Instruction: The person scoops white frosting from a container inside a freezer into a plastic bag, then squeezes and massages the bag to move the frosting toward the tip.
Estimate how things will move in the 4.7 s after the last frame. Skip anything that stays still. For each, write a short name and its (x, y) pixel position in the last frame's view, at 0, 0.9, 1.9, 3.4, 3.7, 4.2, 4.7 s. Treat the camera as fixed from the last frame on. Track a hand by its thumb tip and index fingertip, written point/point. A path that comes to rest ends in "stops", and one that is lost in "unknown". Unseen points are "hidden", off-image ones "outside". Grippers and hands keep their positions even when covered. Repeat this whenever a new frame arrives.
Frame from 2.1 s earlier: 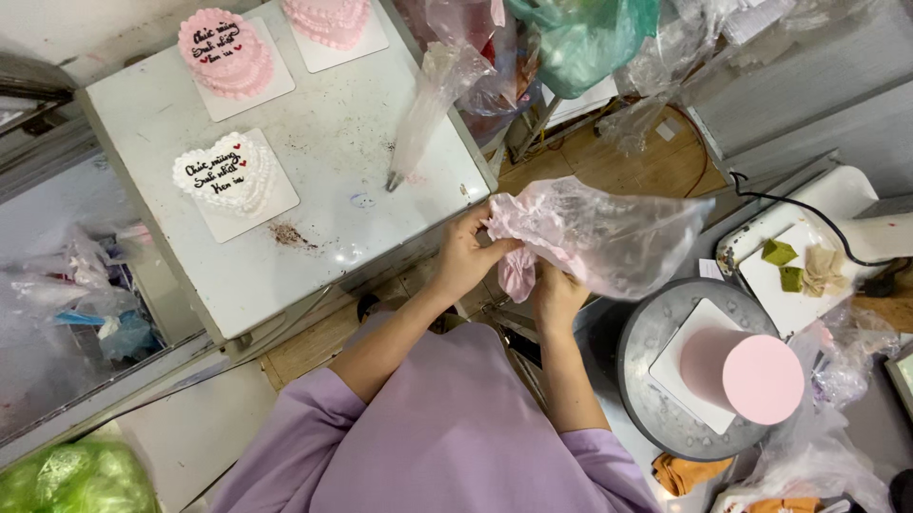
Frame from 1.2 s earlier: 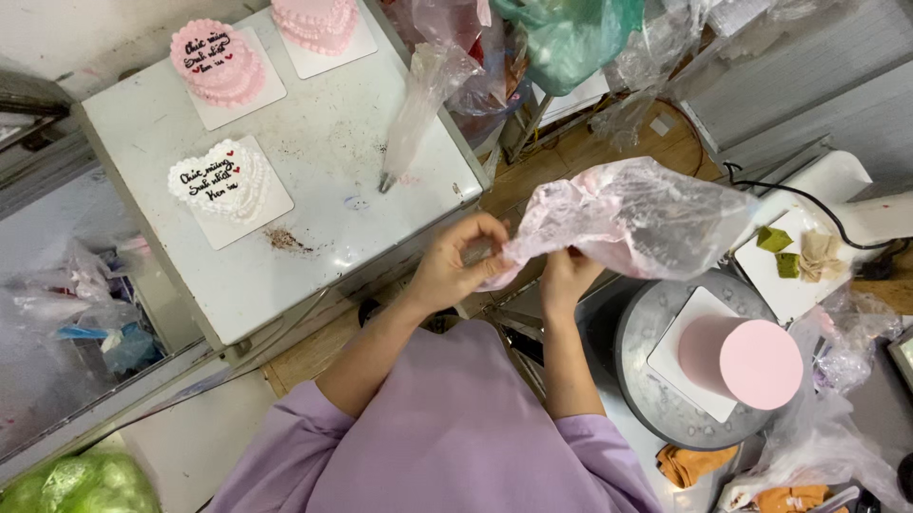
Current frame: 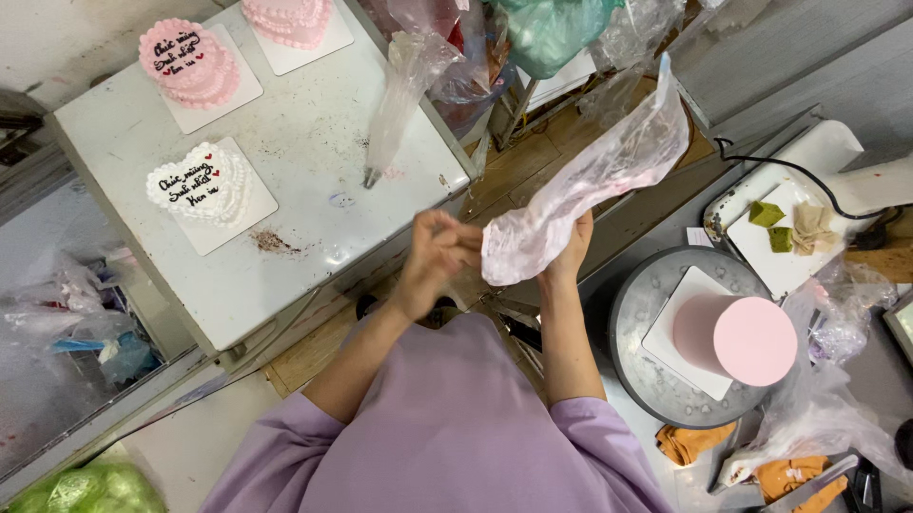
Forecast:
clear piping bag with pink frosting residue: (578, 192) (483, 210) (473, 234) (98, 486) outside outside hidden
left hand: (470, 259)/(467, 228) (476, 235)/(481, 243) (427, 210)/(442, 215) (174, 478)/(145, 472) outside (3, 484)/outside unknown
right hand: (556, 202)/(561, 187) (491, 256)/(485, 252) (535, 241)/(528, 245) outside outside (21, 369)/(21, 367) (103, 356)/(92, 356)

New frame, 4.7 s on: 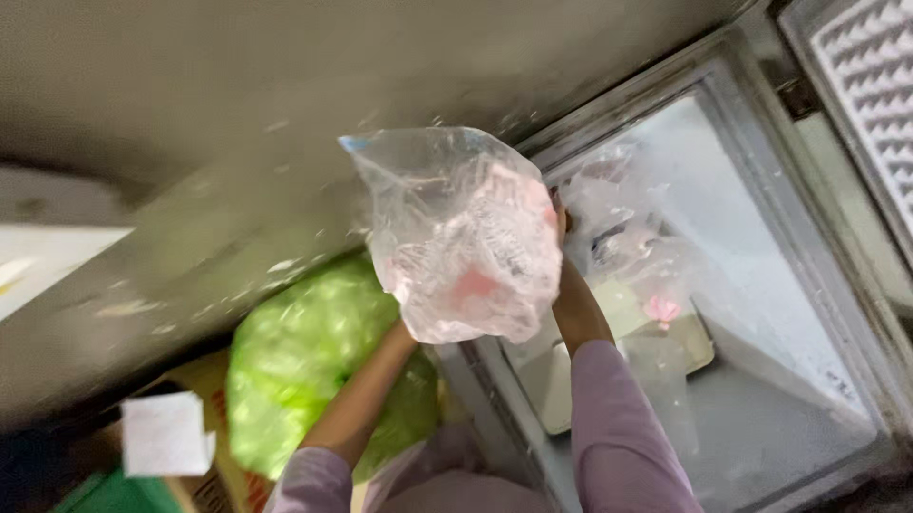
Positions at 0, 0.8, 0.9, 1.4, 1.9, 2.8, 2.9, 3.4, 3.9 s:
right hand: (519, 222)/(520, 204) (507, 299)/(502, 289) (530, 265)/(522, 253) (539, 236)/(540, 226) (536, 226)/(546, 215) (524, 222)/(531, 211) (522, 219)/(529, 208) (512, 210)/(518, 200) (528, 219)/(527, 211)

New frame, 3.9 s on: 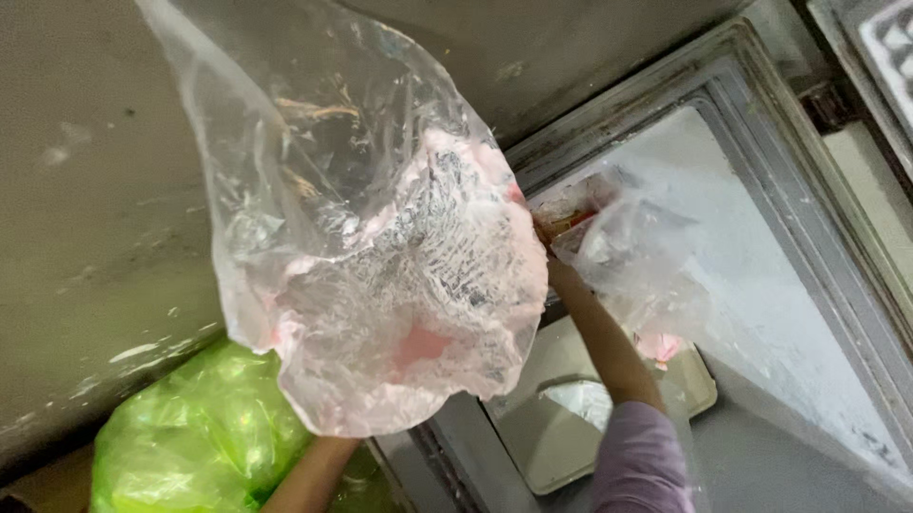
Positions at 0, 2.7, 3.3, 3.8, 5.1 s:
clear piping bag with pink frosting residue: hidden outside (185, 462) (468, 244) (448, 210)
beige rectangular tray: (585, 392) (585, 392) (585, 392) (585, 392) (623, 346)
small pink frosting piping bag: (656, 335) (656, 335) (656, 335) (656, 335) (653, 244)
right hand: (508, 252)/(506, 243) outside outside (637, 471)/(652, 466) (638, 364)/(628, 368)

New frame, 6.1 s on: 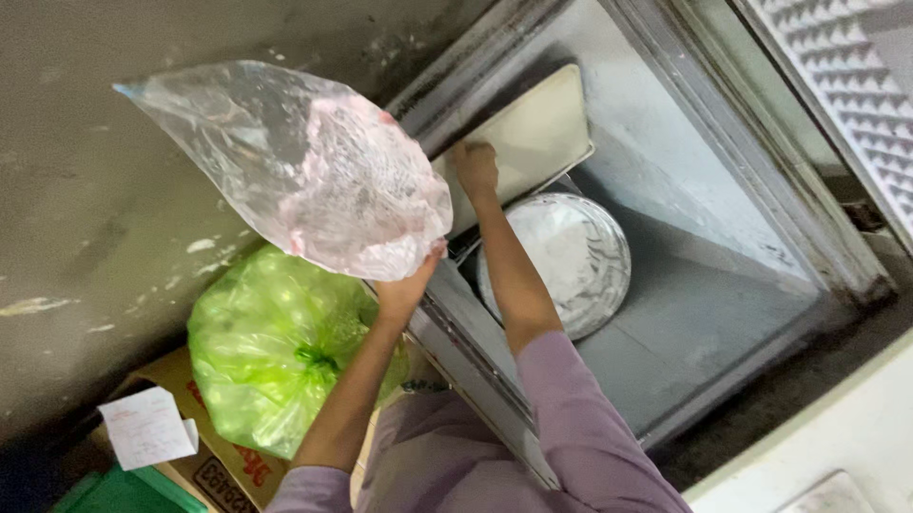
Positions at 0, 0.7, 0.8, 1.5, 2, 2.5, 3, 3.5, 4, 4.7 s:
clear piping bag with pink frosting residue: (321, 171) (299, 175) (301, 184) (290, 191) (306, 192) (294, 187) (443, 282) (332, 387) outside outside
beige rectangular tray: (516, 143) (492, 153) stops
white frosting spatula: hidden hidden hidden (554, 209) (531, 244) (575, 226) (747, 363) outside outside hidden
left hand: (439, 249)/(424, 234) (438, 246)/(420, 232) (440, 247)/(422, 234) (441, 243)/(431, 235) (448, 248)/(436, 235) (439, 250)/(428, 239) (450, 337)/(438, 309) (485, 501)/(477, 456) outside outside
right hand: (457, 146)/(474, 146) (529, 277)/(523, 269) (503, 285)/(501, 276) (543, 220)/(543, 217) (514, 257)/(512, 257) (578, 261)/(570, 269) (659, 444)/(626, 432) outside outside outside

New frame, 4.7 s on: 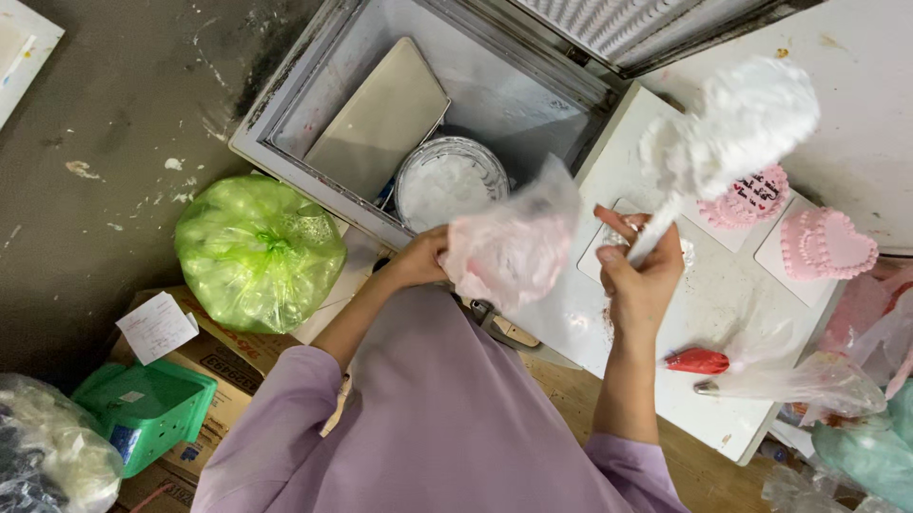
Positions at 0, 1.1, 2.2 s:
clear piping bag with pink frosting residue: (514, 245) (464, 218) (436, 219)
white frosting spatula: (706, 157) (572, 125) (591, 176)
left hand: (463, 274)/(469, 246) (417, 246)/(414, 245) (359, 208)/(370, 205)
right hand: (599, 247)/(624, 226) (507, 189)/(526, 195) (532, 227)/(543, 230)

